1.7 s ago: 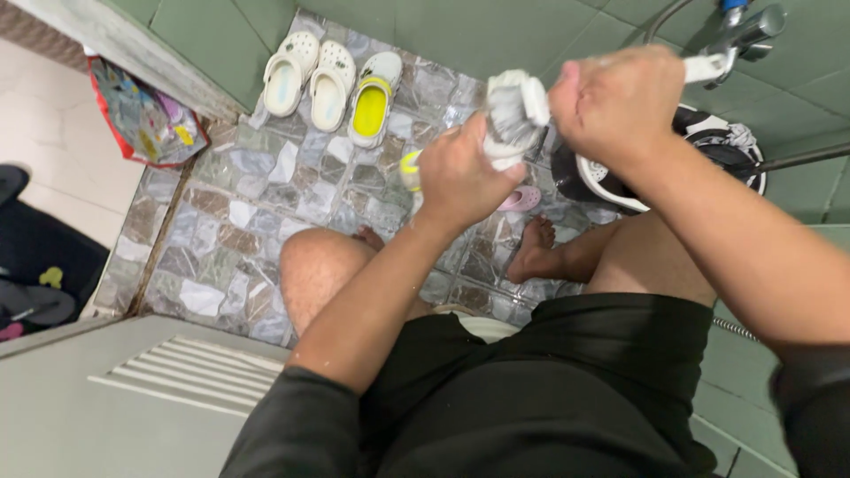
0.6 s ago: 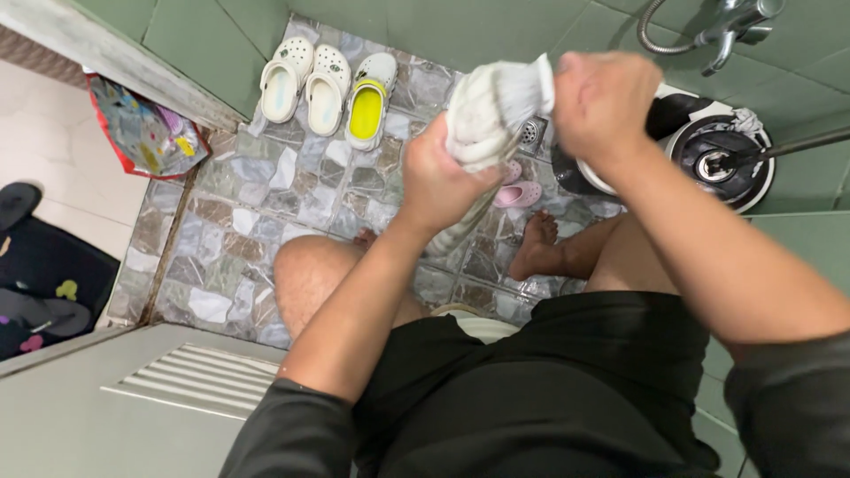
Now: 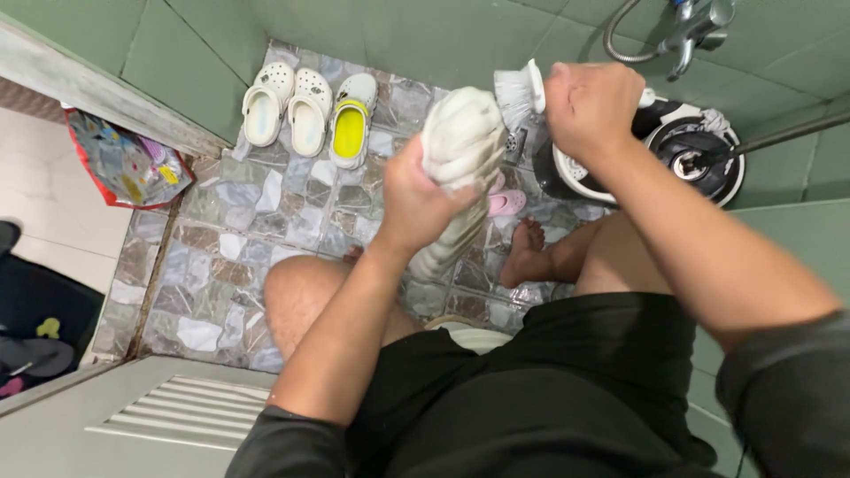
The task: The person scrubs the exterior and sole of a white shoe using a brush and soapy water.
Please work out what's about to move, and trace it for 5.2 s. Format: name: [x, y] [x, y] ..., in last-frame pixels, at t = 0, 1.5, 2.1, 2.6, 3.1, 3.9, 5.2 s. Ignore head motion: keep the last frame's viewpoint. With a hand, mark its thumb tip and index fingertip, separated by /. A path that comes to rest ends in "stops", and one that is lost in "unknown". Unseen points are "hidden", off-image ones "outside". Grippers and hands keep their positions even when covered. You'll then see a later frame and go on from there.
white clog with yellow insole and strap: [460, 162] [476, 146] [503, 147] [475, 151] [458, 117] [484, 112] [443, 105]
white long-handled scrub brush: [542, 93] [525, 70] [557, 77] [545, 102] [519, 136] [559, 90] [577, 153]
left hand: [482, 172]/[462, 119] [506, 179]/[478, 145] [523, 192]/[496, 155] [490, 171]/[473, 143] [507, 175]/[484, 137] [496, 191]/[482, 148] [445, 150]/[447, 127]
right hand: [552, 68]/[566, 100] [541, 70]/[558, 89] [575, 64]/[592, 92] [542, 122]/[527, 108] [490, 136]/[532, 116] [522, 120]/[549, 112] [541, 165]/[552, 150]

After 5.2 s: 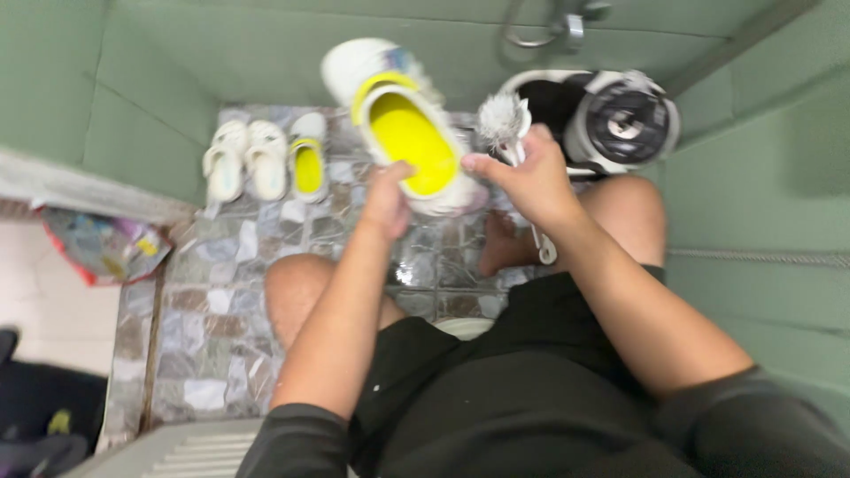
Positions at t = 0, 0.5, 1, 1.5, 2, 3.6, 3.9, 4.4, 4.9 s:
white clog with yellow insole and strap: [402, 130] [418, 123] [566, 105] [407, 130] [384, 147] [512, 133] [495, 124] [451, 124] [402, 123]
white long-handled scrub brush: [511, 143] outside [815, 164] [583, 80] [451, 202] hidden hidden [469, 160] [457, 158]
chrome bidet sprayer with hose: hidden outside [782, 118] [544, 69] [430, 194] hidden hidden hidden hidden
left hand: [411, 167]/[411, 148] [420, 153]/[419, 148] [548, 138]/[551, 129] [406, 157]/[408, 151] [392, 181]/[391, 170] [502, 155]/[506, 152] [485, 154]/[491, 142] [439, 159]/[423, 131] [410, 165]/[387, 134]
right hand: [484, 158]/[492, 145] outside outside [523, 98]/[551, 86] [430, 219]/[443, 205] unknown

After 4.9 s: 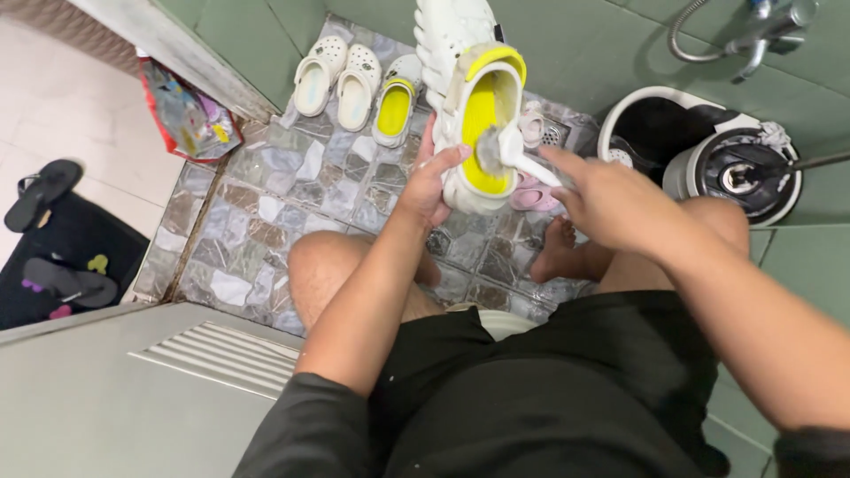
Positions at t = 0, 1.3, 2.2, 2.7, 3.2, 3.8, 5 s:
white clog with yellow insole and strap: [469, 100] [466, 111] [460, 111] [473, 110] [452, 108] [473, 127] [452, 105]
white long-handled scrub brush: [521, 158] hidden [489, 152] [491, 145] [470, 167] [495, 139] [482, 175]
left hand: [466, 153]/[447, 107] [461, 163]/[430, 101] [452, 145]/[412, 83] [440, 114]/[426, 91] [436, 108]/[434, 94] [462, 135]/[443, 97] [447, 124]/[432, 75]
right hand: [560, 200]/[545, 147] [521, 171]/[523, 107] [544, 236]/[523, 171] [535, 233]/[517, 168] [532, 220]/[516, 159] [524, 193]/[522, 143] [540, 253]/[519, 187]

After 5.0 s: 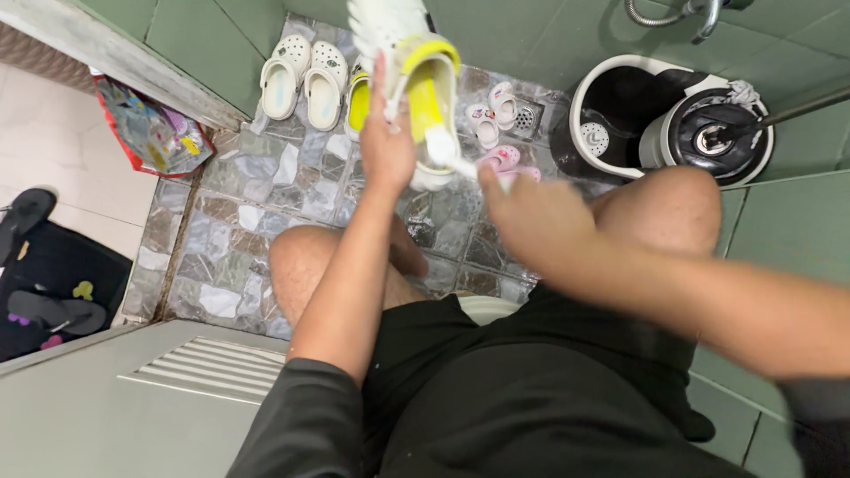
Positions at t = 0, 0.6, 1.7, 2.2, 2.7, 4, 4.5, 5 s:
white clog with yellow insole and strap: [414, 86] [418, 95] [434, 120] [399, 101] [388, 78] [449, 118] [438, 120] [437, 116]
white long-handled scrub brush: [452, 157] [457, 171] [443, 131] [426, 142] [508, 39] [568, 80] [495, 94] [460, 110]
left hand: [411, 107]/[390, 56] [416, 113]/[397, 70] [413, 133]/[400, 102] [404, 158]/[365, 87] [386, 112]/[357, 49] [482, 138]/[437, 110] [488, 136]/[446, 100] [482, 139]/[446, 105]
right hand: [517, 232]/[491, 166] [508, 211]/[494, 156] [489, 179]/[475, 133] [458, 159]/[446, 167] [539, 132]/[520, 136] [571, 102]/[554, 98] [503, 126]/[519, 118] [478, 122]/[493, 109]

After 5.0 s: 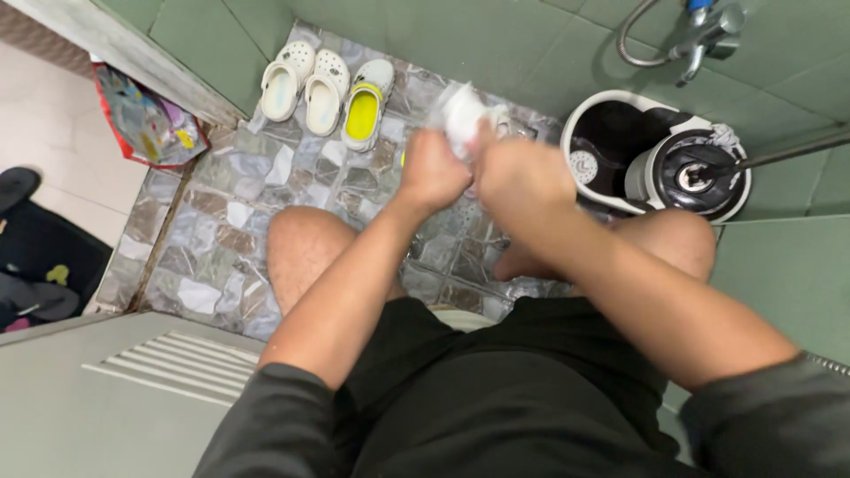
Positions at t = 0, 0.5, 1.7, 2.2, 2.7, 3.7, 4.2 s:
white clog with yellow insole and strap: [445, 126] [449, 121] [416, 120] [447, 104] [454, 108] [417, 122] [429, 140]
white long-handled scrub brush: [467, 122] [475, 134] [484, 127] [517, 100] [511, 109] [439, 170] [524, 135]
left hand: [486, 152]/[454, 117] [480, 150]/[458, 104] [479, 164]/[467, 115] [451, 161]/[443, 113] [447, 163]/[438, 121] [374, 82]/[400, 77] [357, 73]/[387, 71]
right hand: [484, 135]/[499, 124] [495, 141]/[511, 126] [508, 132]/[522, 124] [518, 125]/[523, 116] [520, 129]/[530, 115] [439, 177]/[455, 174] [500, 172]/[509, 131]

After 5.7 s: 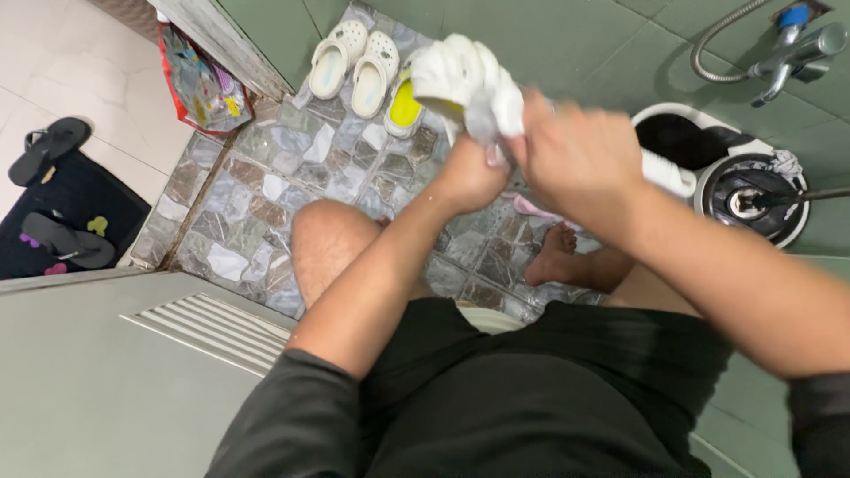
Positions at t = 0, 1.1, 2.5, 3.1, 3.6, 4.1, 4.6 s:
white clog with yellow insole and strap: [454, 82] [478, 113] [453, 127] [462, 146] [459, 140] [453, 128] [481, 126]
white long-handled scrub brush: [507, 117] [548, 106] [570, 95] [577, 76] [581, 75] [580, 80] [596, 93]
left hand: [510, 162]/[520, 142] [498, 156]/[500, 143] [497, 161]/[506, 152] [502, 168]/[505, 149] [501, 165]/[502, 149] [488, 153]/[492, 155] [444, 103]/[494, 85]
right hand: [494, 136]/[525, 97] [528, 128]/[567, 75] [559, 126]/[594, 68] [552, 106]/[594, 41] [561, 108]/[600, 47] [556, 108]/[597, 53] [591, 120]/[635, 63]

